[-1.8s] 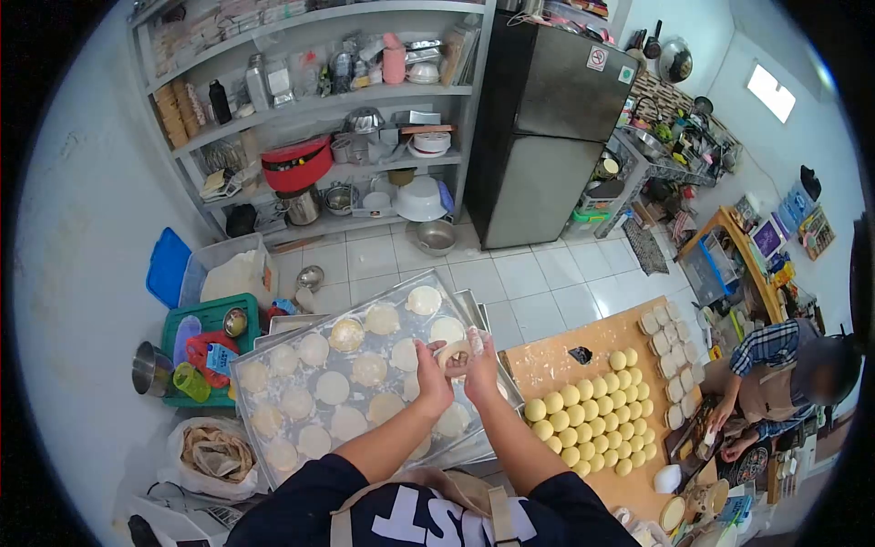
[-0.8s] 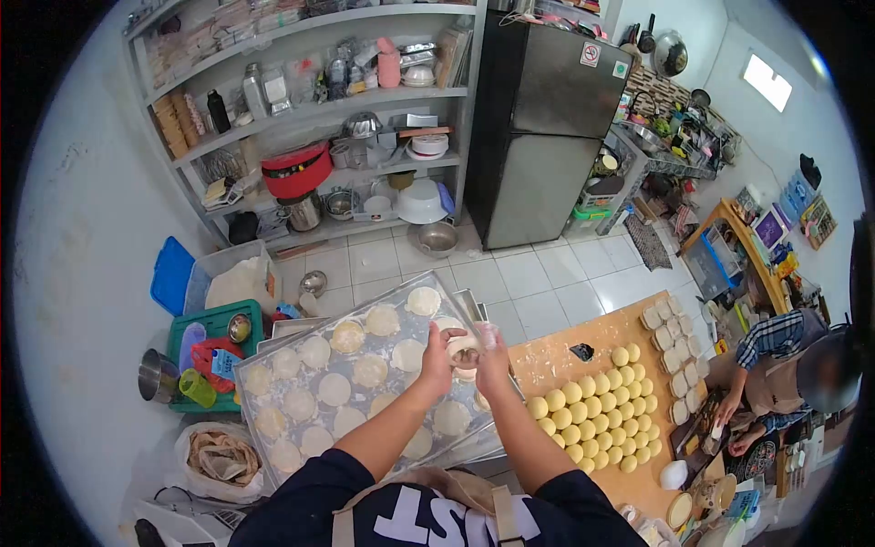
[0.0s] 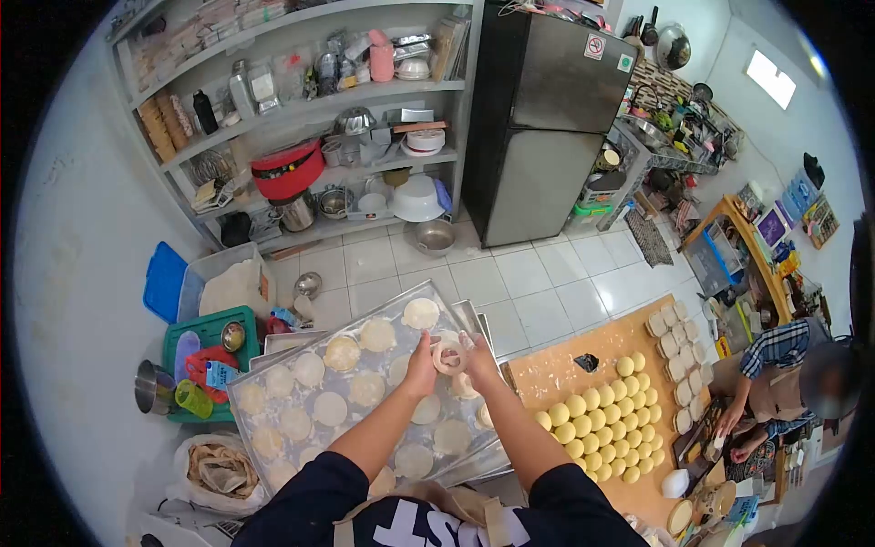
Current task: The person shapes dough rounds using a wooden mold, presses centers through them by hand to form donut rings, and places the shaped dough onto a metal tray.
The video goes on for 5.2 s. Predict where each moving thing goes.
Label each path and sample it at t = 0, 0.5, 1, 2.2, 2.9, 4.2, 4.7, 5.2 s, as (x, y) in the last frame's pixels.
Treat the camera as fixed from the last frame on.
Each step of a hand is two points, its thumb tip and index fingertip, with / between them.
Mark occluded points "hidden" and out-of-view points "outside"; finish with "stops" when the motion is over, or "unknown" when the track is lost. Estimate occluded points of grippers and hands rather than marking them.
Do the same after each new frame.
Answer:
left hand: (421, 331)/(442, 338) (435, 318)/(435, 325) (442, 356)/(440, 339) (438, 354)/(435, 338) (537, 400)/(542, 358) (558, 540)/(594, 517) (560, 541)/(600, 521) (566, 538)/(604, 523)
right hand: (463, 333)/(461, 336) (454, 329)/(464, 328) (469, 348)/(460, 335) (484, 362)/(477, 339) (617, 490)/(622, 482) outside outside outside

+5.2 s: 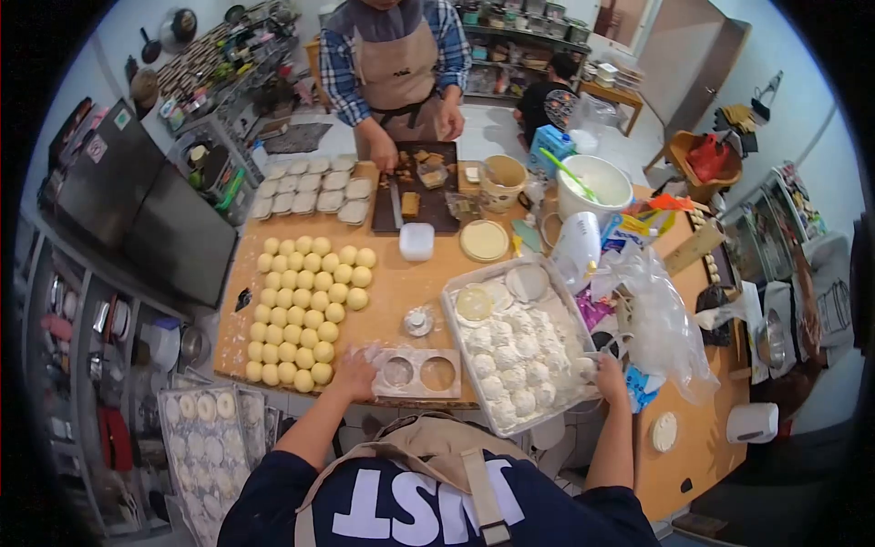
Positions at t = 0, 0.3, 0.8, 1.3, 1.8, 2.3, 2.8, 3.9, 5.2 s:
floured dough piece: (584, 366) (510, 348) (398, 367) stops
small round metal dough press: (418, 321) (418, 321) (418, 321) (412, 326) (390, 357) stops
right hand: (581, 371)/(583, 356) (517, 351)/(507, 335) (402, 363)/(397, 348) (417, 333)/(411, 320) (397, 370)/(391, 359) (400, 363)/(395, 352) (396, 370)/(391, 360) stops

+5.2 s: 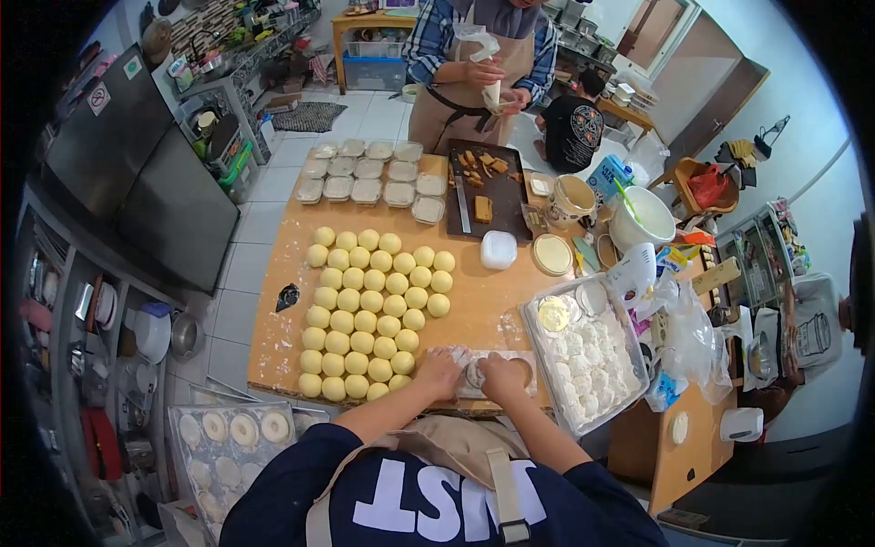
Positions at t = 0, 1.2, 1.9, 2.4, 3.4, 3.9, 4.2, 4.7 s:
small round metal dough press: (476, 372) (476, 372) (478, 372) (486, 361) (495, 328) (497, 321) stops
right hand: (491, 379)/(484, 371) (488, 378)/(482, 372) (492, 380)/(484, 370) (503, 367)/(497, 358) (508, 333)/(503, 320) (491, 378)/(489, 363) (490, 380)/(486, 367) (573, 337)/(577, 325)

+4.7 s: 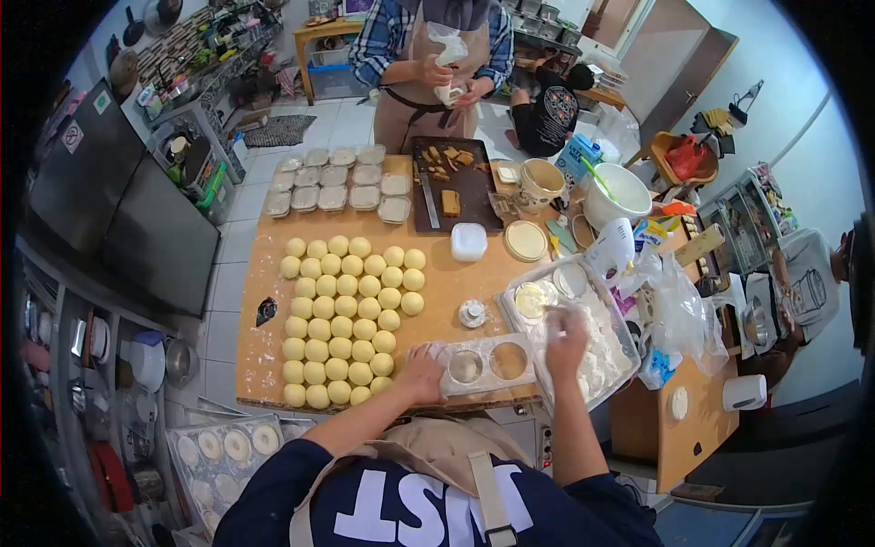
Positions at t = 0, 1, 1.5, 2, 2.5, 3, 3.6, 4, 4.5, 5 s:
floured dough piece: (465, 366) (463, 371) (559, 346) (510, 340) (526, 323) (544, 327) (511, 335) (368, 402) (220, 500) (199, 501)
flat mold with round holes: (476, 365) (405, 332) (472, 370) stops
left hand: (442, 400)/(445, 351) (398, 398)/(369, 340) (451, 410)/(447, 364) (505, 348)/(497, 327) (518, 331)/(502, 312) (520, 316)/(513, 299) (484, 331)/(478, 306) (319, 412)/(338, 352) (199, 488)/(209, 445) (195, 501)/(202, 478)
right hand: (547, 321)/(550, 309) (480, 370)/(476, 358) (558, 350)/(560, 334) (506, 345)/(505, 327) (521, 328)/(532, 309) (533, 322)/(551, 287) (500, 321)/(524, 274) (363, 368)/(370, 307) (227, 470)/(197, 429) (206, 482)/(195, 467)

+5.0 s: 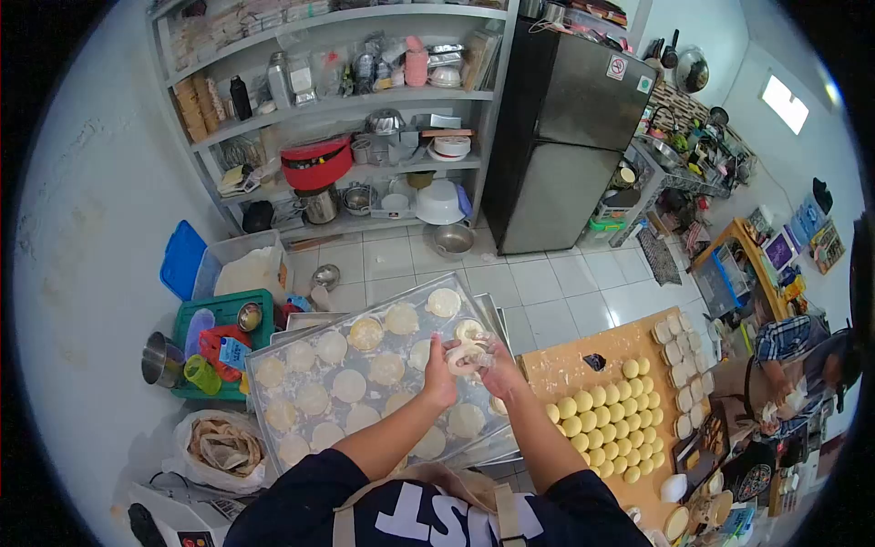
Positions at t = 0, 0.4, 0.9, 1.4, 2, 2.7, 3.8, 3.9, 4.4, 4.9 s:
floured dough piece: (465, 358) (472, 352) (486, 363) (465, 340) (449, 302) stops
left hand: (430, 335)/(458, 343) (430, 331)/(464, 333) (471, 324)/(489, 342) (439, 312)/(464, 320) (436, 279)/(436, 288) (434, 317)/(438, 303) (611, 534)/(651, 521) (589, 546)/(628, 533) (578, 545)/(612, 532) (573, 545)/(605, 526)
right hand: (470, 355)/(473, 336) (489, 326)/(484, 324) (492, 337)/(486, 338) (480, 318)/(475, 320) (456, 288)/(461, 290) (459, 310)/(455, 296) outside outside outside outside

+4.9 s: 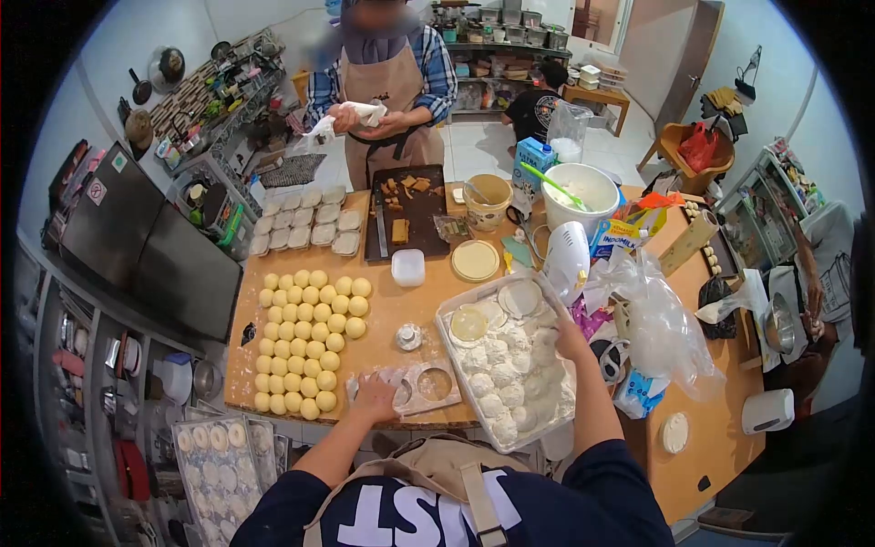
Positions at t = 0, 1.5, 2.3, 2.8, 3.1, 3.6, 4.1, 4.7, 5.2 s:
floured dough piece: (547, 332) (391, 389) stops
small round metal dough press: (409, 336) (389, 383) (388, 384) (387, 384) (388, 387) (386, 385) (389, 386) (386, 385) (395, 379)
left hand: (398, 421)/(397, 376) (368, 412)/(370, 368) stops
right hand: (558, 337)/(551, 322) (404, 384)/(396, 376) (394, 385)/(391, 379) (394, 390)/(391, 385) (396, 391)/(393, 385) (393, 389)/(388, 384) (399, 391)/(394, 384) (393, 391)/(389, 385) (404, 383)/(400, 374)

